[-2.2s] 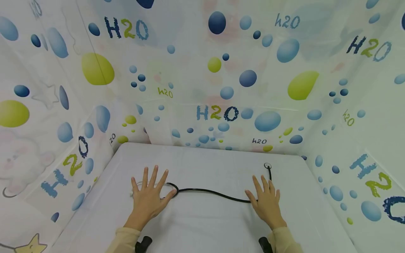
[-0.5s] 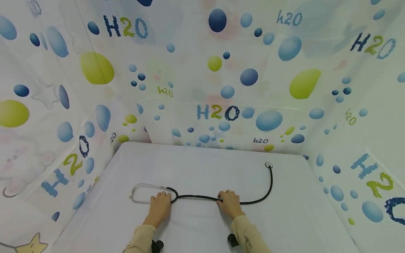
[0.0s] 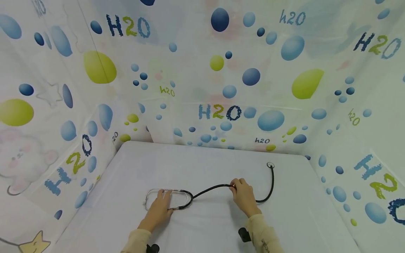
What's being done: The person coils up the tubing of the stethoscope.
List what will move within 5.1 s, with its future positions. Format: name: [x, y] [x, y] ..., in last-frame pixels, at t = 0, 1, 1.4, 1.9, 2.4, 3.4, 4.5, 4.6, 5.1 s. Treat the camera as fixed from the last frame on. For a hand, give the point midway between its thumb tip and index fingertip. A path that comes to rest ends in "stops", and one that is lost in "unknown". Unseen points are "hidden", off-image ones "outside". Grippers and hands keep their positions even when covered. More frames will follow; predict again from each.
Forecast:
black stethoscope: [215, 187] [224, 173] [228, 179] [222, 173] [221, 182] [214, 203] [211, 202] [211, 202] [211, 205]
left hand: [168, 201] [181, 206] [186, 210] [183, 203] [186, 200] [194, 210] [195, 203] [193, 204] [190, 207]
right hand: [226, 187] [239, 176] [243, 177] [234, 178] [227, 183] [202, 193] [199, 191] [199, 190] [203, 191]

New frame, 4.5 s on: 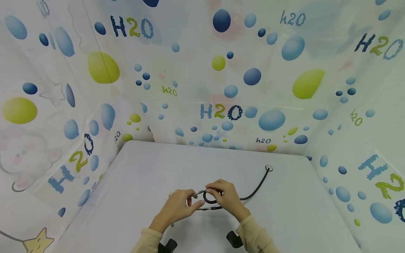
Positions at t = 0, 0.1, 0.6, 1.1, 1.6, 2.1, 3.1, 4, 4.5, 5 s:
black stethoscope: [212, 200] [212, 200] [212, 203] [211, 200] [207, 193] [206, 191] [203, 195] [211, 212] [212, 214] [214, 214]
left hand: [196, 201] [194, 202] [192, 205] [191, 201] [188, 196] [186, 195] [183, 198] [194, 213] [193, 216] [196, 215]
right hand: [201, 189] [201, 189] [205, 189] [210, 188] [208, 197] [205, 202] [203, 216] [199, 212] [201, 210] [202, 208]

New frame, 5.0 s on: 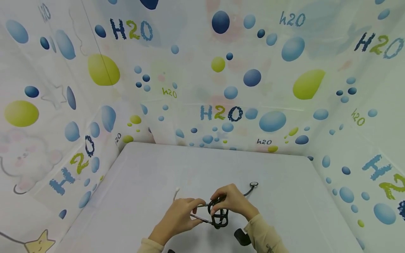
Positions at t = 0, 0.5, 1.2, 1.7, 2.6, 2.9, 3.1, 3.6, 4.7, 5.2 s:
black stethoscope: [217, 212] [217, 212] [218, 214] [219, 216] [219, 217] [218, 218] [219, 218] [213, 208] [208, 203] [208, 203]
left hand: [199, 213] [198, 214] [202, 214] [206, 219] [205, 222] [204, 223] [205, 223] [201, 213] [197, 207] [197, 207]
right hand: [205, 207] [206, 206] [207, 202] [209, 203] [209, 203] [210, 200] [210, 198] [213, 196] [211, 216] [218, 217]

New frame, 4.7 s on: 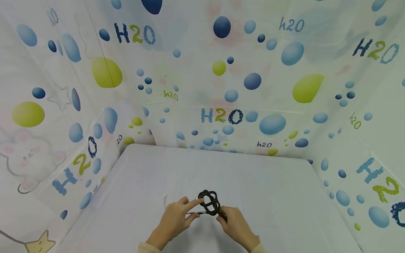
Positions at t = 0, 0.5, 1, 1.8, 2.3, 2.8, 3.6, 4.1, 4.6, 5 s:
black stethoscope: [209, 204] [209, 204] [208, 207] [209, 210] [218, 215] [219, 219] [219, 219] [221, 223] [219, 219] [216, 213]
left hand: [197, 208] [198, 208] [197, 211] [197, 215] [205, 220] [207, 223] [207, 223] [209, 226] [207, 222] [204, 216]
right hand: [212, 217] [218, 218] [222, 219] [216, 209] [214, 203] [212, 206] [213, 204] [218, 208] [214, 205] [214, 201]

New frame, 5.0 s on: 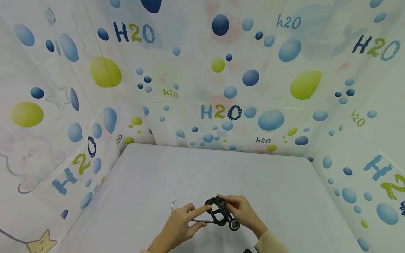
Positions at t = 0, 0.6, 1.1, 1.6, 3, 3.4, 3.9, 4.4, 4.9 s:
right hand: [214, 200] [216, 201] [212, 203] [211, 202] [215, 203] [215, 192] [215, 199] [215, 215] [217, 218]

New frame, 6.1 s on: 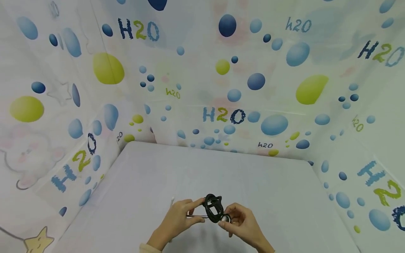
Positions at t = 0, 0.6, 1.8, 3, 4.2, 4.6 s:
black stethoscope: [213, 209] [214, 209] [210, 204] [207, 206] [215, 197] [216, 197]
left hand: [200, 209] [202, 210] [200, 207] [196, 208] [202, 200] [203, 199]
right hand: [218, 219] [219, 221] [215, 211] [215, 204] [222, 180] [220, 180]

